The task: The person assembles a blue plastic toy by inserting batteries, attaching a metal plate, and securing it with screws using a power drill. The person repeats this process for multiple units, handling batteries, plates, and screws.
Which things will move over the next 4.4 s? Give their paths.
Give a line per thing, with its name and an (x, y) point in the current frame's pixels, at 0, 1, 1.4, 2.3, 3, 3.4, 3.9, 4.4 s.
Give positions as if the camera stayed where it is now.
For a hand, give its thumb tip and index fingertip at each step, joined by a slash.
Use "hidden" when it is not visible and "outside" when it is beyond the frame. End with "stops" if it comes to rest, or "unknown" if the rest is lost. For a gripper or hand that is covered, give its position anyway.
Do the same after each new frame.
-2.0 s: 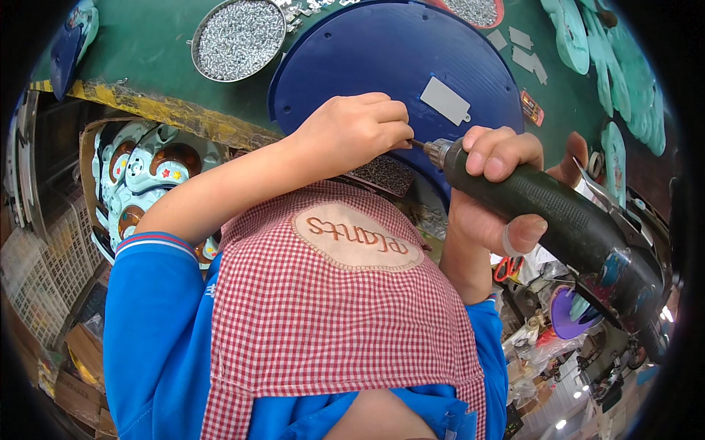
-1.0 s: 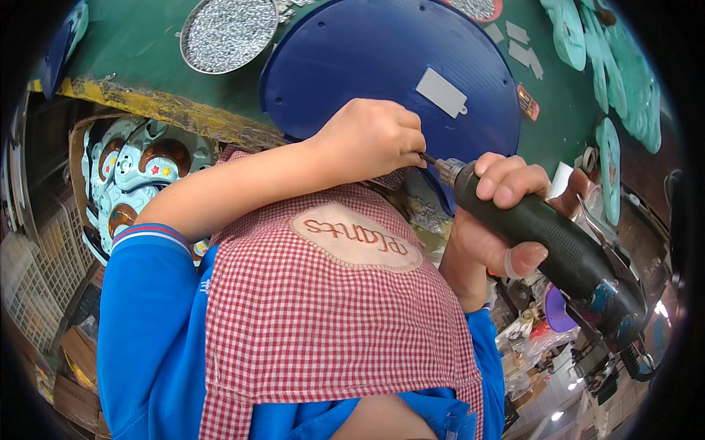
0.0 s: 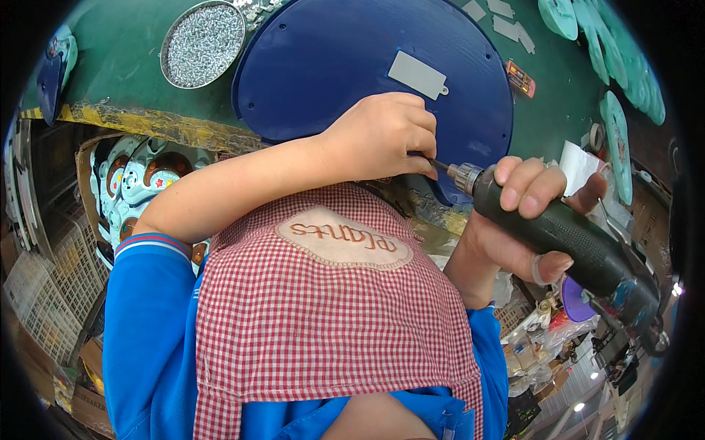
dark green electric screwdriver: (562, 233) (534, 235) (551, 239) (557, 281) (575, 231) (576, 179) (586, 137) (590, 151)
left hand: (421, 171)/(423, 155) (411, 136)/(416, 118) (421, 168)/(438, 153) (347, 165)/(354, 158) (417, 140)/(427, 130) (419, 119)/(428, 106) (417, 93)/(428, 71) (412, 104)/(418, 92)
right hand: (558, 298)/(601, 171) (500, 255)/(547, 151) (544, 294)/(588, 165) (545, 302)/(587, 228) (563, 276)/(602, 159) (572, 235)/(595, 109) (602, 228)/(612, 71) (599, 200)/(609, 93)

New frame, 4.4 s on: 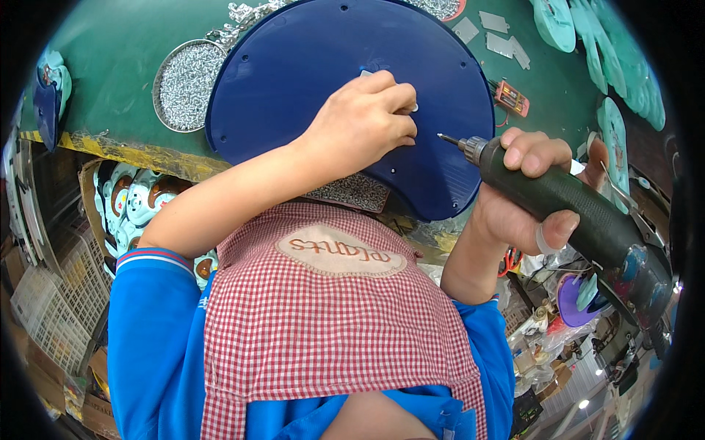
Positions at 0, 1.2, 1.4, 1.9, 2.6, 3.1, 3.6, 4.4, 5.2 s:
dark green electric screwdriver: (571, 206) (587, 221) (583, 230) (593, 201) (586, 167) (595, 130) (582, 103) (574, 62) outside
left hand: (400, 140)/(406, 129) outside outside (421, 86)/(433, 79) (412, 92)/(413, 79) (443, 112)/(448, 100) (445, 76)/(460, 61) outside (320, 43)/(326, 8)
right hand: (572, 256)/(601, 142) (587, 253)/(616, 174) (578, 243)/(609, 175) (591, 234)/(612, 130) (596, 205)/(611, 104) (603, 137)/(610, 71) (565, 84)/(577, 41) unknown

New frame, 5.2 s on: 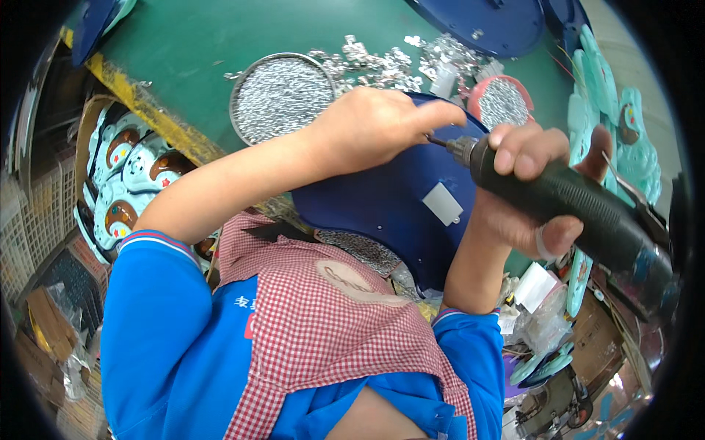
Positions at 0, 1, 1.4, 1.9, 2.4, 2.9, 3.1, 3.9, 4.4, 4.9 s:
dark green electric screwdriver: (573, 201) (289, 316) (213, 353) (214, 353) (207, 380) (249, 341) (335, 406) (539, 307) (548, 349) (548, 349)
blue and teal toy with grey battery cover: (402, 192) (402, 192) (402, 192) (402, 192) (402, 192) (408, 171) (429, 160) (122, 220) hidden hidden
dark blue plastic back panel: (483, 20) (483, 20) (483, 20) (483, 20) (483, 20) (483, 20) (483, 20) (483, 20) (488, 2) outside
teal plastic toy shell: hidden hidden hidden hidden hidden hidden hidden hidden (582, 127) (540, 176)
left hand: (423, 138)/(450, 120) (334, 173)/(329, 159) (319, 184)/(305, 139) (322, 191)/(321, 181) (317, 197)/(314, 183) (330, 197)/(322, 135) (359, 202)/(336, 128) (125, 210)/(105, 210) outside unknown
right hand: (574, 261)/(605, 122) (462, 349)/(535, 99) (347, 332)/(406, 129) (382, 342)/(422, 139) (379, 359)/(408, 155) (316, 283)/(327, 151) (476, 374)/(532, 243) (557, 288)/(570, 270) (558, 174)/(581, 176) (496, 271)/(513, 267)

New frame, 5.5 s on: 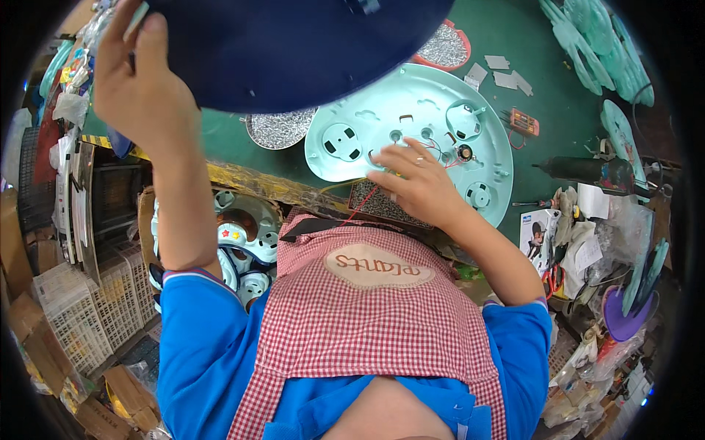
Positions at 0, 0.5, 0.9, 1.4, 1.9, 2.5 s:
dark blue plastic back panel: (297, 49) (405, 120) (451, 111) (465, 111) (457, 116) (463, 113)
teal plastic toy shell: (416, 134) (434, 139) stops
metal spring battery contact with wire: hidden (423, 98) (456, 122) (451, 130) (450, 137) (455, 123)
left hand: (154, 22)/(133, 3) (401, 87)/(402, 88) (430, 85)/(424, 79) (432, 88)/(428, 92) (425, 84)/(430, 90) (429, 84)/(432, 87)
right hand: (386, 182)/(379, 167) (417, 109)/(412, 97) (451, 128)/(451, 134) (445, 142)/(450, 138) (441, 148)/(445, 139) (467, 135)/(468, 121)

